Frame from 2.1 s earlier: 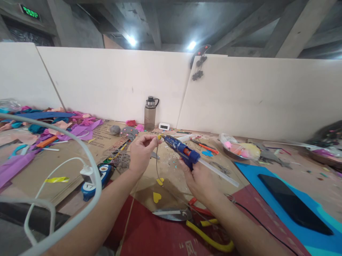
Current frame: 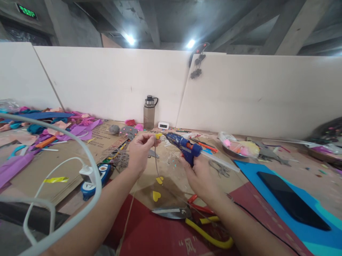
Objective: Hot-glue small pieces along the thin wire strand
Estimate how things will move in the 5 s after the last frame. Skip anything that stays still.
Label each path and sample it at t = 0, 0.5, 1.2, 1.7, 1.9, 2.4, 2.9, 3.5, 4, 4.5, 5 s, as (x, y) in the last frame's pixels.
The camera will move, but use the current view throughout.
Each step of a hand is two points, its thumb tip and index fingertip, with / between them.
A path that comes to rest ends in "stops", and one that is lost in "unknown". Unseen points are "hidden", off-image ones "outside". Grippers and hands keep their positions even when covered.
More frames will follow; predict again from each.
thin wire strand with small yellow piece: (157, 139) (161, 143) (165, 146) (166, 145) (168, 145) (168, 145) (168, 145) (168, 146) stops
left hand: (155, 135)/(155, 137) (159, 140)/(159, 141) (162, 144)/(163, 143) (165, 143)/(164, 145) (167, 142)/(167, 144) (168, 143)/(167, 144) (166, 141)/(166, 143) (168, 142)/(166, 143) (168, 143)/(167, 145) stops
right hand: (183, 157)/(181, 155) (185, 160)/(188, 161) (168, 146)/(171, 145) (170, 146)/(169, 150) (171, 146)/(171, 151) (171, 147)/(170, 152) (172, 146)/(171, 149) (174, 145)/(174, 149) stops

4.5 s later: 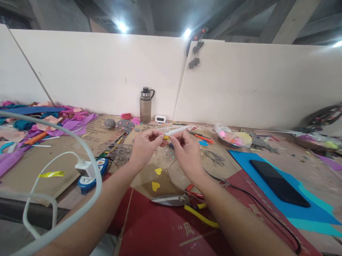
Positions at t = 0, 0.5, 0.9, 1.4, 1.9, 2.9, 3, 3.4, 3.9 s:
left hand: (165, 135)/(164, 137) (167, 136)/(165, 138) (167, 136)/(166, 138) (165, 135)/(168, 138) (168, 137)/(168, 142) (164, 139)/(163, 142) (165, 140)/(164, 143) (168, 141)/(168, 143) (162, 136)/(161, 136)
right hand: (173, 137)/(172, 141) (172, 137)/(172, 142) (172, 139)/(173, 143) (174, 139)/(175, 143) (173, 140)/(173, 144) (170, 142)/(168, 142) (170, 141)/(169, 143) (172, 141)/(171, 144) (169, 143)/(168, 146)

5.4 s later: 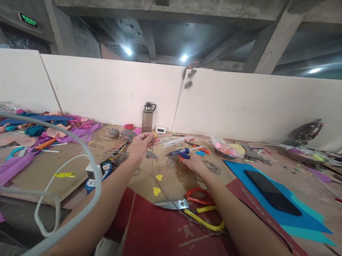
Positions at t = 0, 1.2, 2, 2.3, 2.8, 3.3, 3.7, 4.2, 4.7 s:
thin wire strand with small yellow piece: (154, 138) (159, 142) (159, 143) (159, 143) (159, 143) (159, 143) (160, 142) (160, 143) (164, 146)
left hand: (155, 134)/(154, 136) (160, 137)/(159, 139) (161, 138)/(161, 140) (161, 138)/(161, 140) (161, 139)/(161, 140) (160, 138)/(160, 140) (160, 138)/(160, 140) (160, 139)/(160, 142) (162, 143)/(165, 144)
right hand: (183, 160)/(184, 159) (180, 156)/(179, 153) (178, 157)/(177, 154) (178, 158)/(176, 154) (178, 157)/(176, 153) (178, 157)/(177, 154) (178, 157)/(177, 151) (178, 157)/(181, 159) (167, 148)/(172, 142)

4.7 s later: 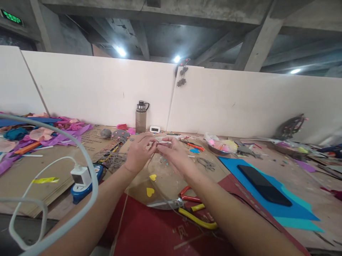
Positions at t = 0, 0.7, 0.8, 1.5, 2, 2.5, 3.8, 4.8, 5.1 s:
thin wire strand with small yellow piece: (156, 144) (161, 144) (161, 144) (161, 146) (160, 147) (160, 146) (161, 147) (164, 149) (163, 149)
left hand: (154, 142)/(157, 142) (159, 140)/(158, 142) (160, 141)/(158, 143) (160, 143)/(160, 145) (159, 142)/(159, 145) (161, 141)/(159, 144) (160, 143)/(161, 146) (162, 147)/(164, 146) (161, 148)/(163, 148)
right hand: (159, 146)/(165, 141) (165, 142)/(163, 147) (165, 142)/(163, 147) (165, 142)/(163, 150) (163, 142)/(162, 151) (163, 142)/(164, 149) (165, 146)/(165, 146) (168, 144)/(168, 148) (167, 145)/(167, 149)

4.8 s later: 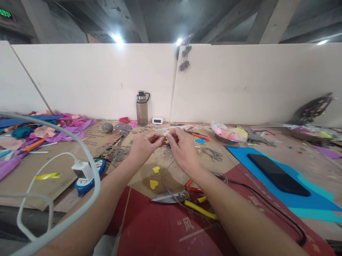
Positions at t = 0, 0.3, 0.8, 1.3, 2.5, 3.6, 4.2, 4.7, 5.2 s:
blue hot glue gun: hidden hidden (185, 150) (177, 147) (167, 130) (165, 131) (174, 127) (175, 147) hidden
thin wire strand with small yellow piece: (165, 140) (165, 140) (153, 134) (148, 131) (146, 131) (146, 132) (145, 131) (157, 135) (163, 140)
left hand: (163, 139)/(166, 138) (163, 139)/(164, 139) (152, 128)/(150, 130) (147, 125)/(146, 128) (145, 126)/(145, 131) (146, 126)/(145, 132) (145, 126)/(144, 130) (154, 132)/(156, 132) (159, 135)/(160, 135)
right hand: (169, 135)/(169, 140) (169, 136)/(169, 140) (159, 146)/(155, 150) (180, 146)/(184, 149) (171, 140)/(167, 137) (170, 142)/(166, 139) (174, 138)/(173, 136) (178, 139)/(184, 141) (165, 138)/(168, 135)

